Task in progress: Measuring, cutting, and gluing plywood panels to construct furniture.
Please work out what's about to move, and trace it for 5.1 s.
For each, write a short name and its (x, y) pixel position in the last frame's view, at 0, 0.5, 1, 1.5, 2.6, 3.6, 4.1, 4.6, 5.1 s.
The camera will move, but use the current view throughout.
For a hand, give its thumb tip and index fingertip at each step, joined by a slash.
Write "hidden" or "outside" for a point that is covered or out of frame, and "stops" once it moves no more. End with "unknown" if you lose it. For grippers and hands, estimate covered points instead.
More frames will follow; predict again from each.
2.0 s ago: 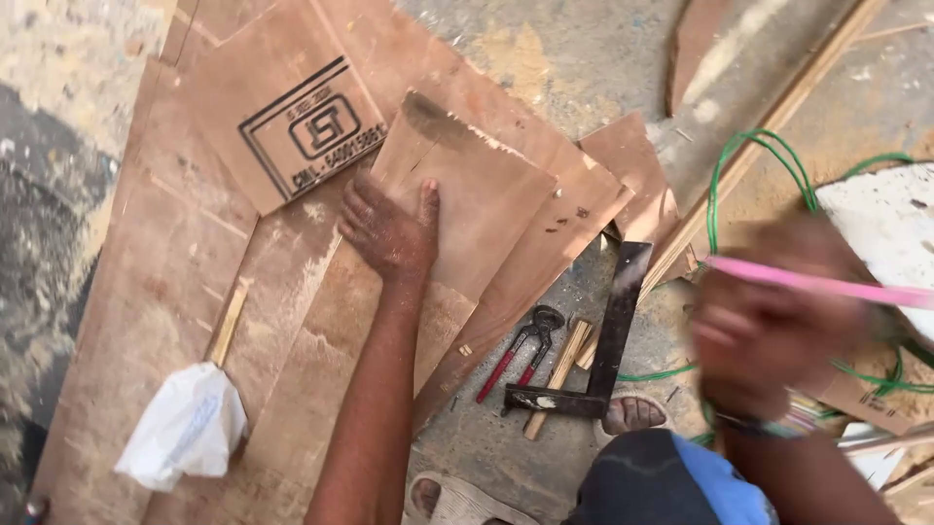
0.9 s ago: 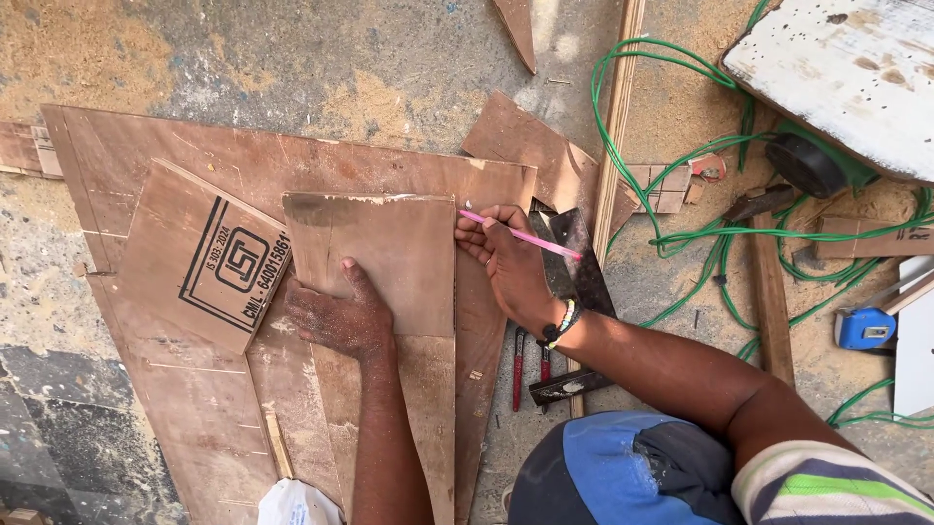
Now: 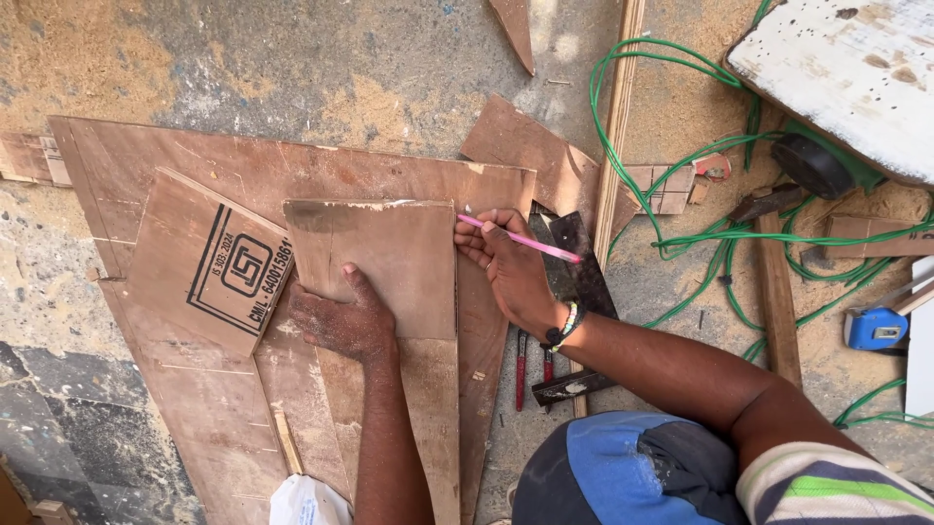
pink pencil: (518, 238) (520, 237) (517, 238) (463, 214) (665, 291) (476, 286) (484, 283) (503, 266) (350, 336)
black metal try square: (593, 295) (593, 295) (593, 295) (593, 295) (601, 304) (394, 298) (389, 296) (380, 304) (392, 304)
left hand: (350, 263)/(294, 286) (350, 264)/(294, 287) (349, 262)/(294, 287) (347, 257)/(293, 282) (553, 390)/(510, 361) (492, 343)/(430, 341) (496, 348)/(413, 322) (488, 346)/(405, 325) (490, 350)/(408, 336)
right hand: (491, 226)/(481, 222) (491, 225)/(480, 222) (491, 223)/(478, 221) (425, 208)/(415, 187) (619, 297)/(609, 304) (471, 310)/(473, 302) (472, 311)/(464, 296) (490, 264)/(482, 280) (351, 350)/(331, 341)

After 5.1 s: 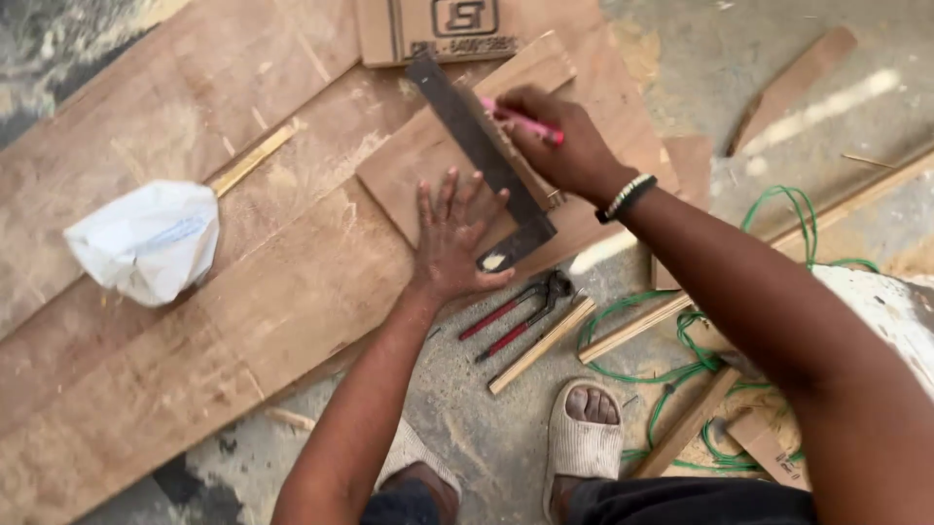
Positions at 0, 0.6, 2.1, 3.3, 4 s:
pink pencil: (522, 121) (485, 91) hidden hidden hidden
green corded circular saw with board base: (883, 321) (883, 321) (883, 321) outside (634, 222)
left hand: (512, 269)/(505, 184) (513, 269)/(503, 183) (504, 254)/(503, 172) (515, 258)/(500, 171) (514, 251)/(496, 161)
right hand: (511, 128)/(497, 107) (476, 98)/(466, 84) unknown

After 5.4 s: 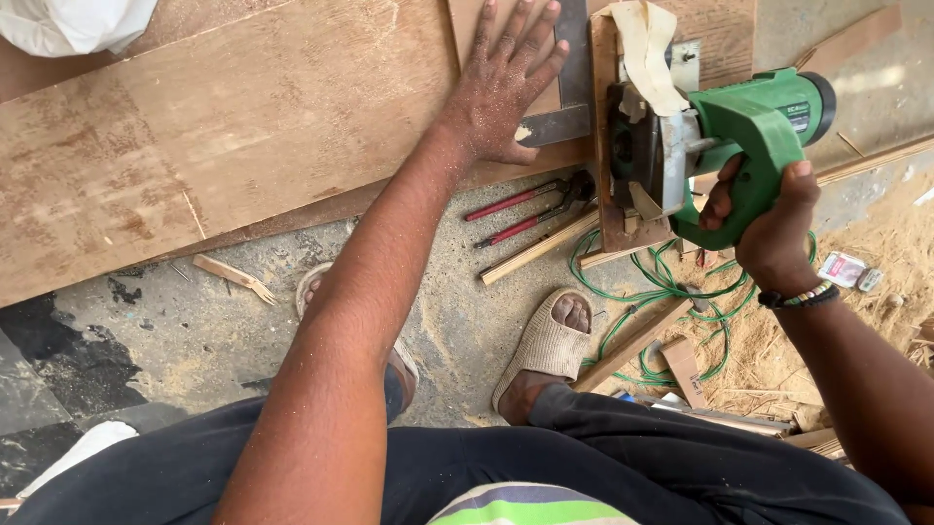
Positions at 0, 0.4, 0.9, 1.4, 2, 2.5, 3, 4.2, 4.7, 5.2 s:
black metal try square: (575, 61) (570, 62) (570, 60) (567, 56) (569, 57) (567, 55) (567, 52) (556, 25) (551, 20) (552, 16)
green corded circular saw with board base: (700, 131) (693, 125) (693, 119) (703, 103) (702, 89) (700, 76) (700, 60) hidden outside outside
left hand: (531, 156)/(566, 40) (534, 157)/(569, 42) (533, 161)/(568, 43) (531, 154)/(567, 42) (533, 155)/(568, 43) (531, 164)/(566, 46) (528, 166)/(566, 47) (523, 167)/(556, 44) stops
right hand: (809, 159)/(731, 185) (809, 161)/(730, 185) (808, 157)/(729, 181) (807, 146)/(725, 169) (811, 138)/(724, 163) (813, 131)/(725, 157) (815, 117)/(725, 147) unknown

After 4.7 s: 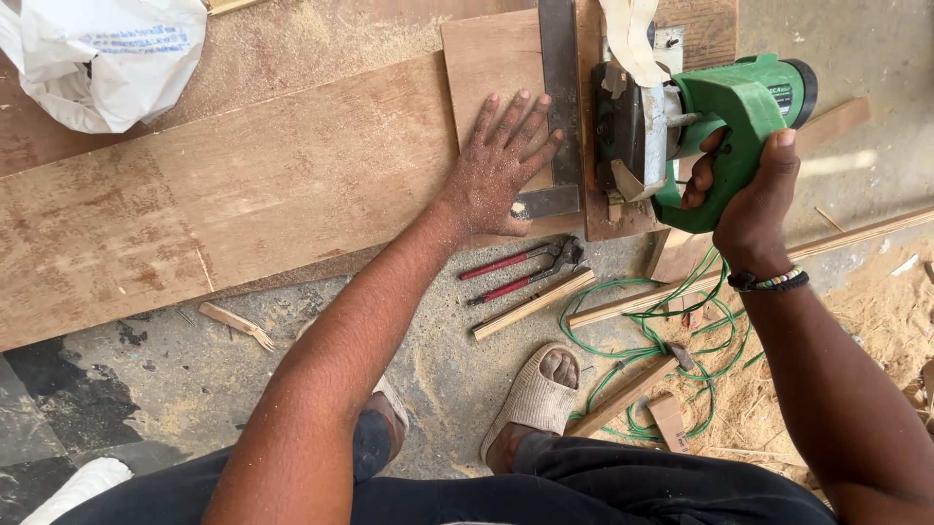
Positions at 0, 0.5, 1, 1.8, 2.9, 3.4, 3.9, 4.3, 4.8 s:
black metal try square: (562, 109) (563, 105) (557, 94) (554, 96) (546, 108) (541, 113) (549, 105) (529, 153) (367, 25)
green corded circular saw with board base: (683, 117) (685, 79) (685, 48) outside outside outside stops
thin plywood offcut strip: hidden hidden hidden hidden (674, 119) (674, 119) (674, 119) (622, 84) (702, 105)
left hand: (524, 238)/(562, 131) (525, 236)/(560, 130) (528, 237)/(556, 132) (529, 229)/(554, 131) (509, 233)/(545, 137) (511, 233)/(537, 138) (505, 206)/(516, 169) (479, 252)/(491, 220) (397, 138)/(367, 95)
right hand: (798, 133)/(710, 155) (803, 105)/(714, 131) (802, 66)/(711, 97) outside/(707, 1) (789, 504)/(781, 482) unknown

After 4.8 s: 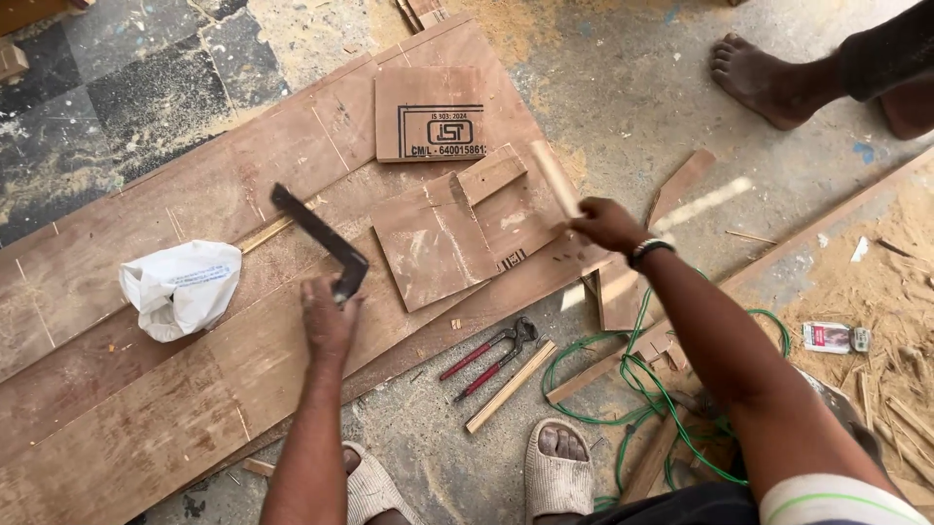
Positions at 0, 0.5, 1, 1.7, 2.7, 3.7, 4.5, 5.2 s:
black metal try square: (330, 241) (312, 233) (303, 227) stops
square plywood piece with dark stained edge: (435, 242) (432, 233) (498, 191) (495, 199) (500, 202) (501, 207) (490, 204) (488, 216)
thin plywood offcut strip: (559, 190) (638, 209) stops
left hand: (367, 298)/(339, 280) (389, 286)/(343, 264) (383, 284)/(340, 264) (377, 284)/(337, 261) (454, 196)/(422, 173) (455, 198)/(424, 178) (444, 204)/(413, 180) (443, 210)/(410, 187)
right hand: (569, 231)/(573, 226) (477, 219)/(491, 211) (531, 179)/(531, 178) (529, 183)/(535, 168) (535, 181)/(542, 177) (535, 182)/(542, 178) (557, 215)/(562, 220) (502, 151)/(506, 150)

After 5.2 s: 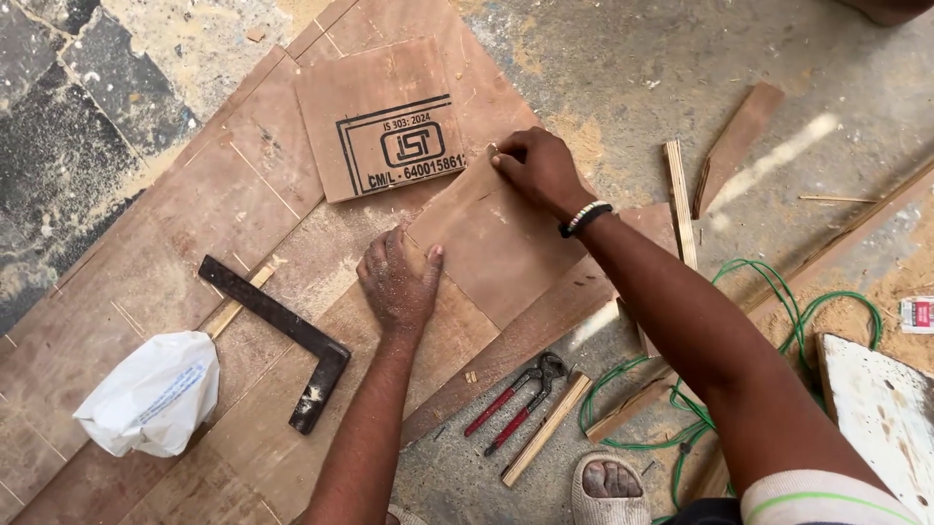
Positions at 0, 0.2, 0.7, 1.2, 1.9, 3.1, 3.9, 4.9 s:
square plywood piece with dark stained edge: (496, 241) (493, 235) (495, 239) (495, 239) (493, 237) (492, 232) (485, 243) (662, 274)
left hand: (440, 251)/(396, 229) (439, 248)/(397, 225) (439, 246)/(401, 220) (442, 247)/(405, 220) (442, 243)/(403, 218) (431, 236)/(406, 211) (424, 245)/(398, 221) (222, 397)/(172, 404)
right hand: (495, 162)/(501, 154) (497, 176)/(507, 152) (559, 120)/(558, 135) (561, 125)/(560, 135) (520, 190)/(528, 167) (587, 255)/(588, 238) (617, 221)/(617, 215) (717, 263)/(724, 253)

